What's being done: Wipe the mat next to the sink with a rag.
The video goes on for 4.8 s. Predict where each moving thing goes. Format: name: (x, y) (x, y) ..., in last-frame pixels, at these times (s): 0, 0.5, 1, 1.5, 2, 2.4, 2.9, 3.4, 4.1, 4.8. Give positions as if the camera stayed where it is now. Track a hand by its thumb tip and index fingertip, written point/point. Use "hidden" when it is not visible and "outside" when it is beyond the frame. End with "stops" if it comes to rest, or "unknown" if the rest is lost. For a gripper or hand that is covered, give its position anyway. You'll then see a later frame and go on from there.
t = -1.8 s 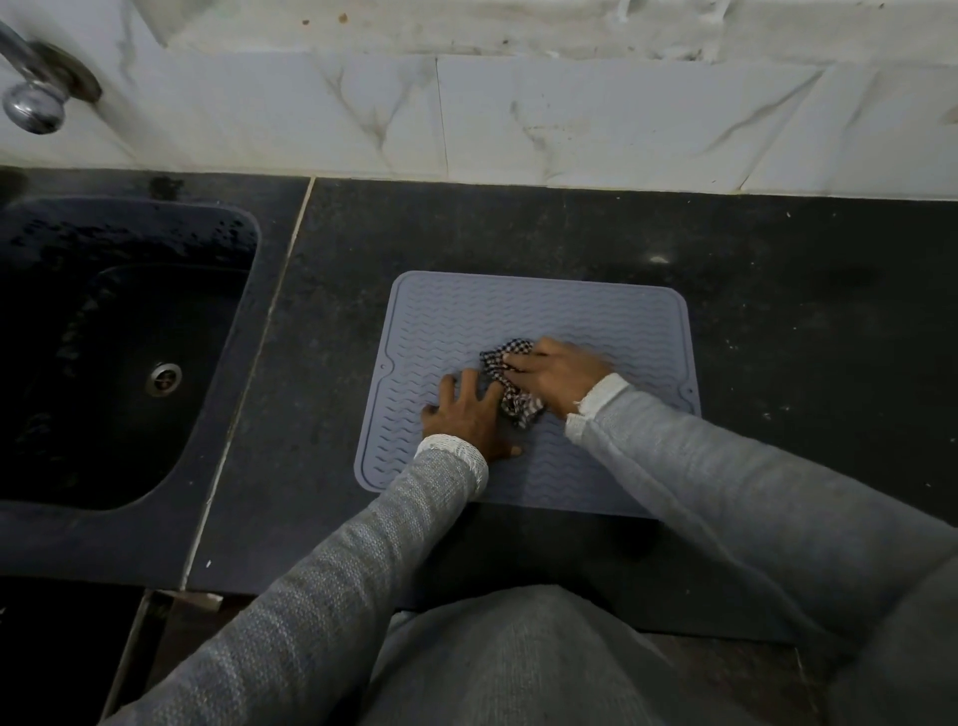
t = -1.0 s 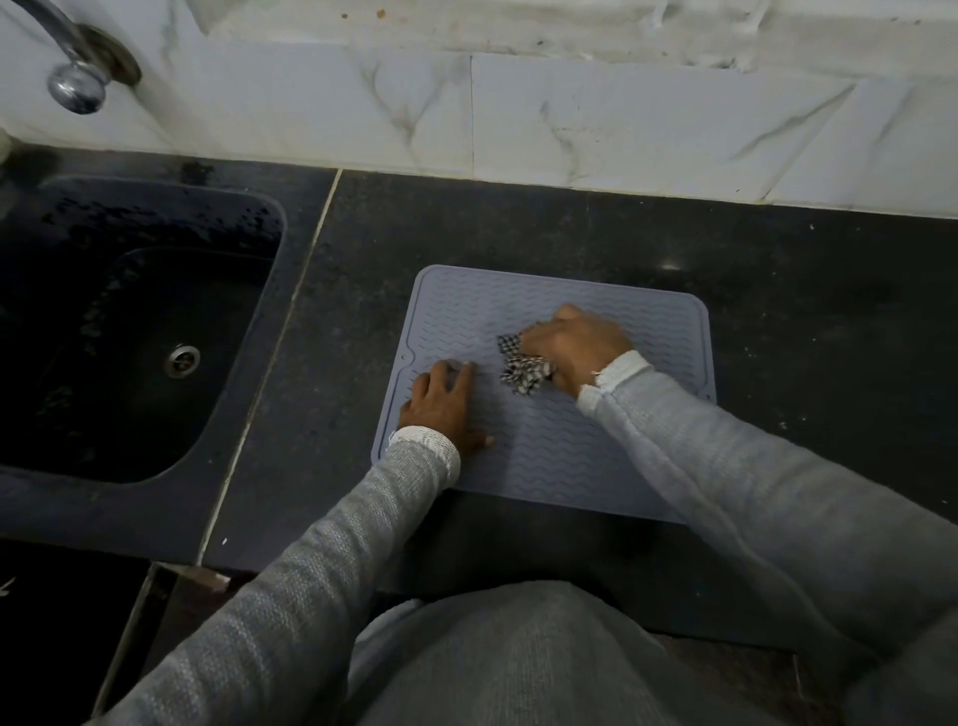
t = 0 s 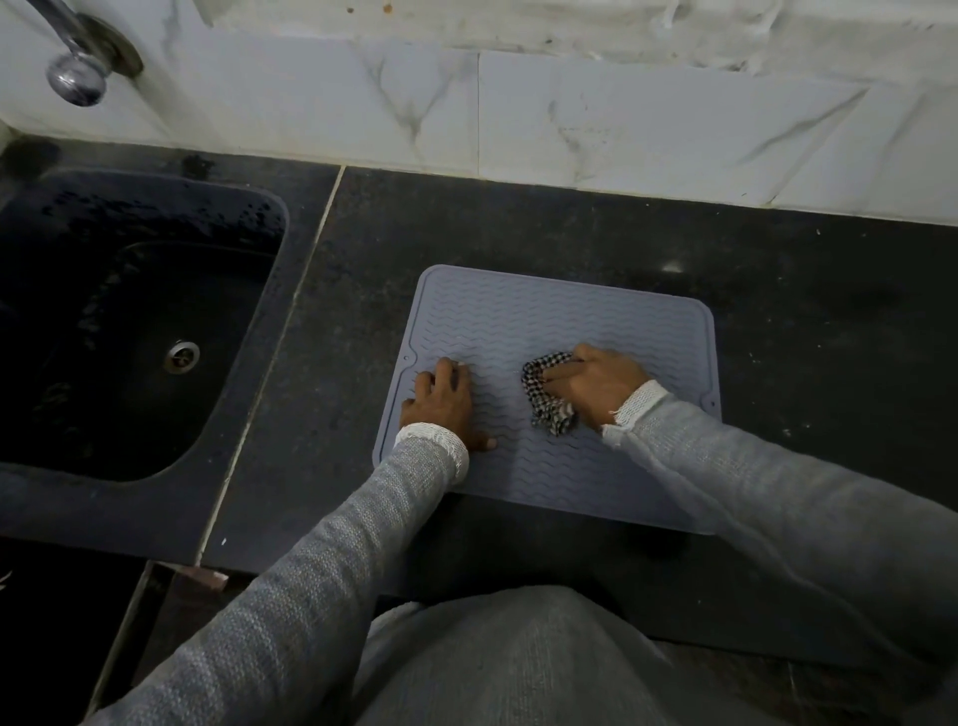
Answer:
black-and-white checkered rag: (549, 392) (550, 397) (527, 387) (507, 392) (537, 393) (458, 381) (441, 384) (455, 384) (428, 380) (396, 387)
left hand: (494, 443)/(462, 363) (494, 443)/(462, 361) (493, 444)/(463, 363) (494, 443)/(463, 365) (461, 447)/(458, 395) (456, 447)/(450, 416) (454, 450)/(449, 410) (453, 449)/(449, 414) (445, 449)/(453, 434) (449, 456)/(453, 428)
right hand: (565, 398)/(542, 387) (573, 416)/(552, 399) (542, 401)/(517, 379) (533, 411)/(512, 389) (555, 406)/(536, 390) (475, 404)/(452, 376) (463, 400)/(433, 375) (480, 394)/(454, 371) (435, 381)/(422, 367) (426, 385)/(396, 378)

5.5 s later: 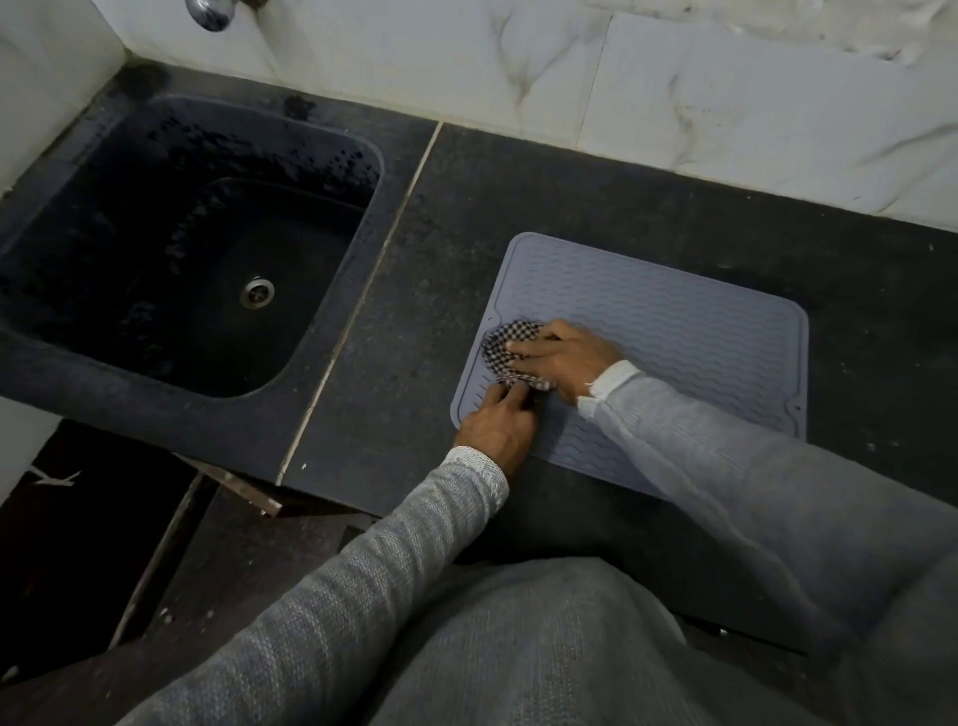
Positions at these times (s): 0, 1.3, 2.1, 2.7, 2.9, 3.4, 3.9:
black-and-white checkered rag: (515, 352) (552, 401) (497, 405) (499, 420) (538, 426) (560, 442) (548, 404)
left hand: (521, 412)/(526, 391) (477, 358)/(496, 323) (478, 349)/(498, 318) (476, 351)/(496, 316) (481, 348)/(496, 315) (476, 358)/(497, 317) (484, 428)/(527, 351)
right hand: (533, 382)/(504, 358) (567, 409)/(536, 396) (519, 423)/(498, 413) (520, 457)/(500, 443) (567, 450)/(543, 438) (589, 469)/(558, 459) (563, 423)/(537, 406)

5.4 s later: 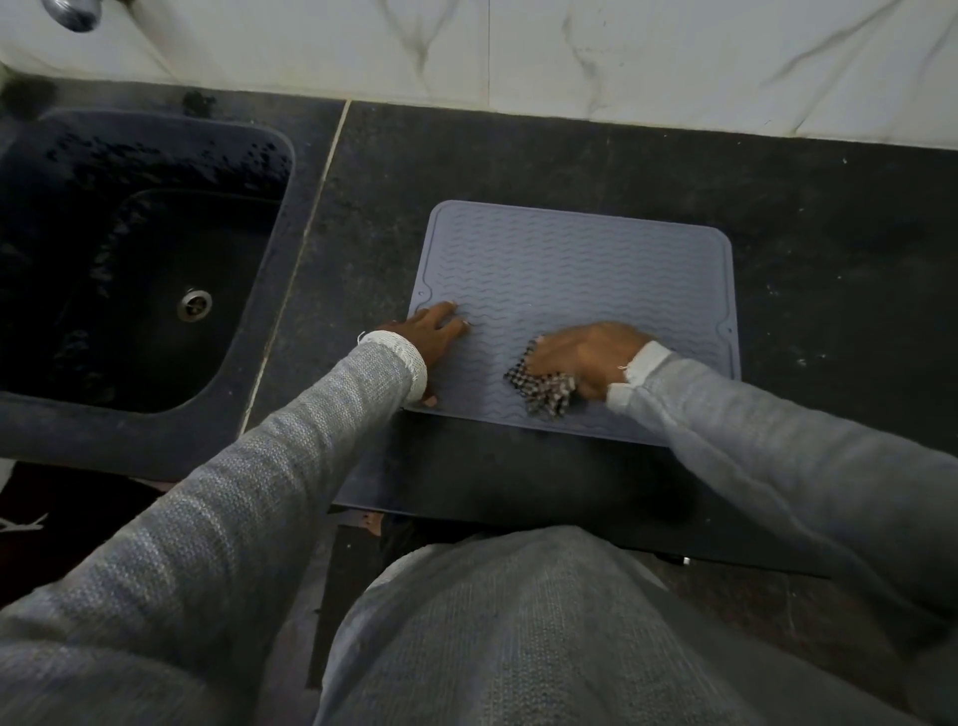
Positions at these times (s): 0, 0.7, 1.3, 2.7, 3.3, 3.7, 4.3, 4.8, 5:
black-and-white checkered rag: (540, 379) (506, 388) (529, 371) (620, 353) (547, 384) (598, 394) (579, 397) (602, 386) (604, 387)
left hand: (423, 403)/(460, 321) (426, 401)/(461, 317) (427, 401)/(461, 319) (426, 403)/(459, 319) (498, 414)/(533, 324) stops
right hand: (554, 380)/(531, 368) (502, 394)/(505, 397) (542, 375)/(509, 371) (650, 371)/(610, 358) (557, 407)/(540, 392) (593, 401)/(589, 390) (577, 410)/(573, 407) (622, 412)/(599, 393) (627, 405)/(603, 394)

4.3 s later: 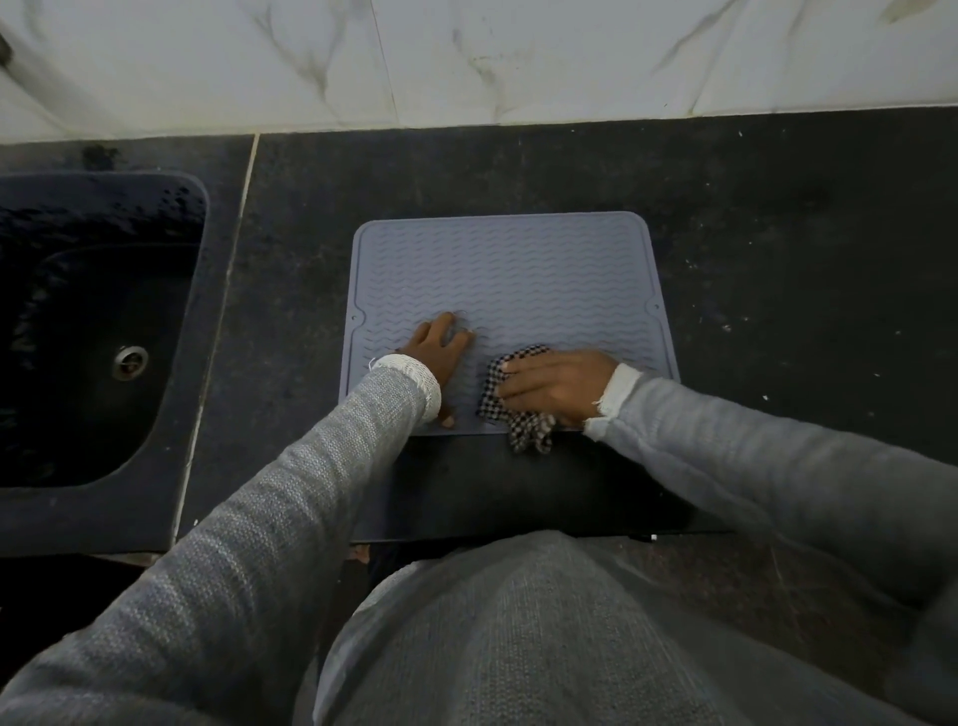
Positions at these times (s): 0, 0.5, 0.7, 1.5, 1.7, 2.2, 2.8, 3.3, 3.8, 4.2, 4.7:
black-and-white checkered rag: (518, 397) (540, 382) (544, 382) (589, 362) (537, 373) (527, 394) (539, 397) (622, 396) (596, 357) (656, 346) (657, 352)
left hand: (444, 423)/(464, 331) (443, 424)/(464, 332) (442, 423)/(463, 331) (441, 426)/(463, 337) (443, 427)/(463, 336) (443, 427)/(465, 335) (441, 428)/(465, 337) (449, 413)/(466, 327) (547, 421)/(565, 316) stops
right hand: (517, 410)/(515, 407) (563, 404)/(538, 389) (567, 396)/(544, 389) (598, 369)/(575, 349) (551, 383)/(524, 368) (550, 408)/(525, 389) (561, 422)/(546, 410) (648, 416)/(621, 407) (615, 374)/(586, 353) (665, 355)/(646, 337) (673, 358)/(652, 340)

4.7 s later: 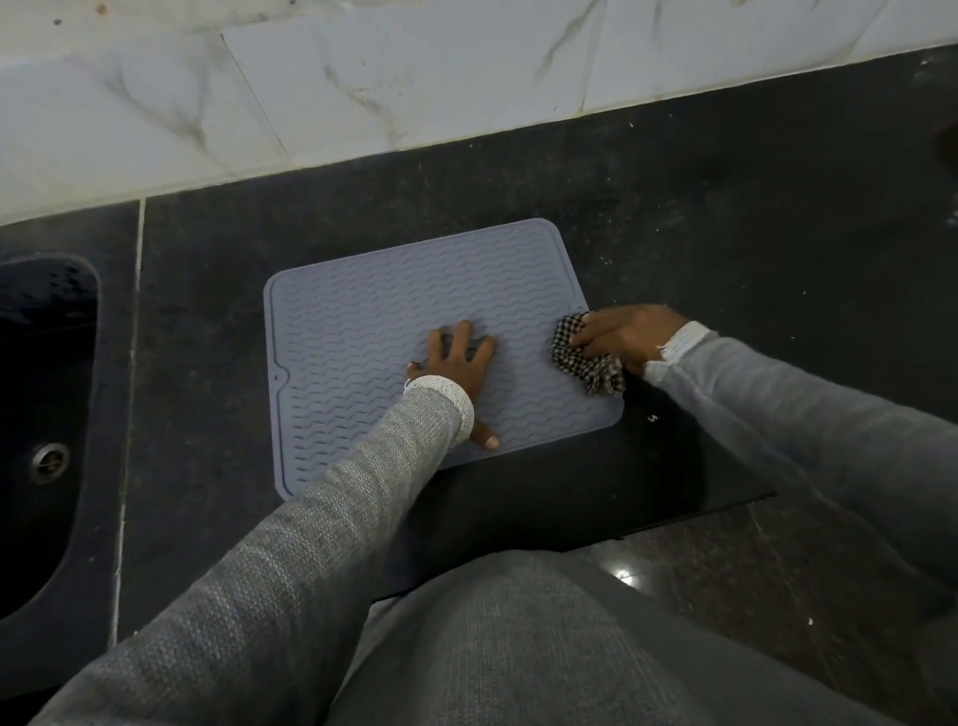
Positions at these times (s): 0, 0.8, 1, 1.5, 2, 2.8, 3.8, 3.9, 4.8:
black-and-white checkered rag: (587, 355) (557, 413) (596, 395) (582, 353) (523, 244) (533, 270) (557, 341) (545, 309) (591, 422)
left hand: (491, 448)/(494, 339) (492, 448)/(492, 339) (491, 448)/(491, 338) (496, 399)/(486, 324) (507, 352)/(495, 243) (509, 350)/(498, 246) (510, 354)/(518, 248) (512, 355)/(524, 260) (508, 347)/(517, 274)
right hand: (602, 359)/(580, 344) (585, 428)/(569, 426) (602, 397)/(606, 402) (590, 350)/(569, 332) (536, 243)/(532, 229) (539, 257)/(539, 246) (569, 337)/(564, 322) (557, 311)/(553, 300) (595, 437)/(578, 410)

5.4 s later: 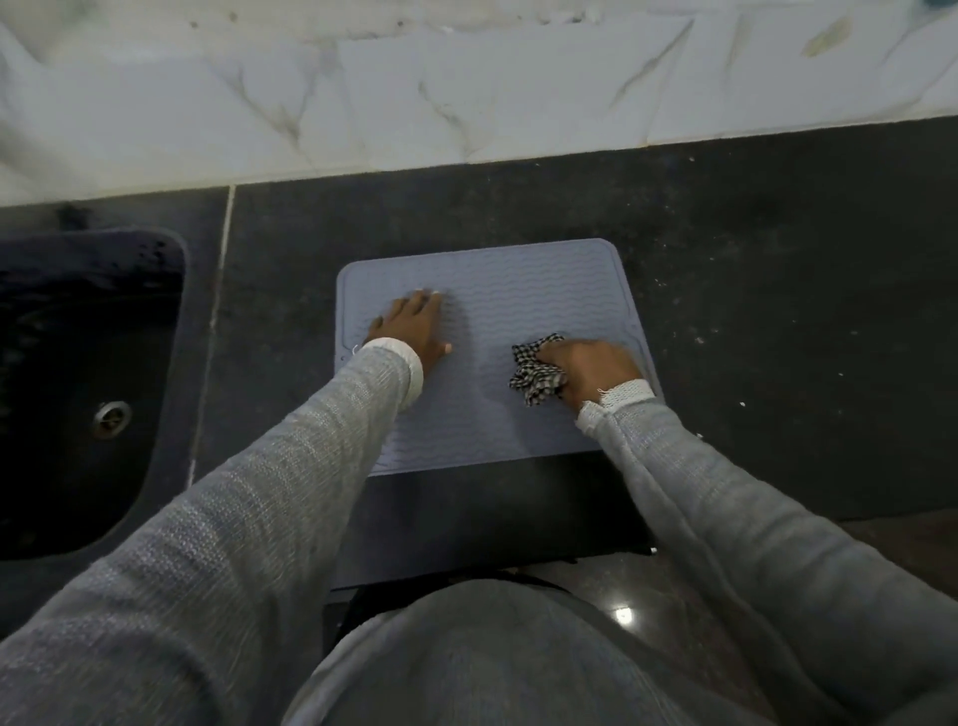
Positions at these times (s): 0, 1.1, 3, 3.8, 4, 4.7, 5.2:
black-and-white checkered rag: (539, 368) (349, 296) (344, 403) (358, 445) (357, 453) (420, 447) (410, 339)
left hand: (445, 342)/(434, 289) (314, 290)/(347, 241) (351, 300)/(361, 254) (364, 337)/(384, 281) (379, 388)/(399, 316) (378, 386)/(395, 313) (337, 370)/(300, 310)
right hand: (556, 380)/(538, 357) (347, 302)/(350, 288) (345, 420)/(339, 401) (375, 470)/(360, 450) (375, 491)/(357, 480) (439, 457)/(418, 449) (441, 347)/(406, 321)

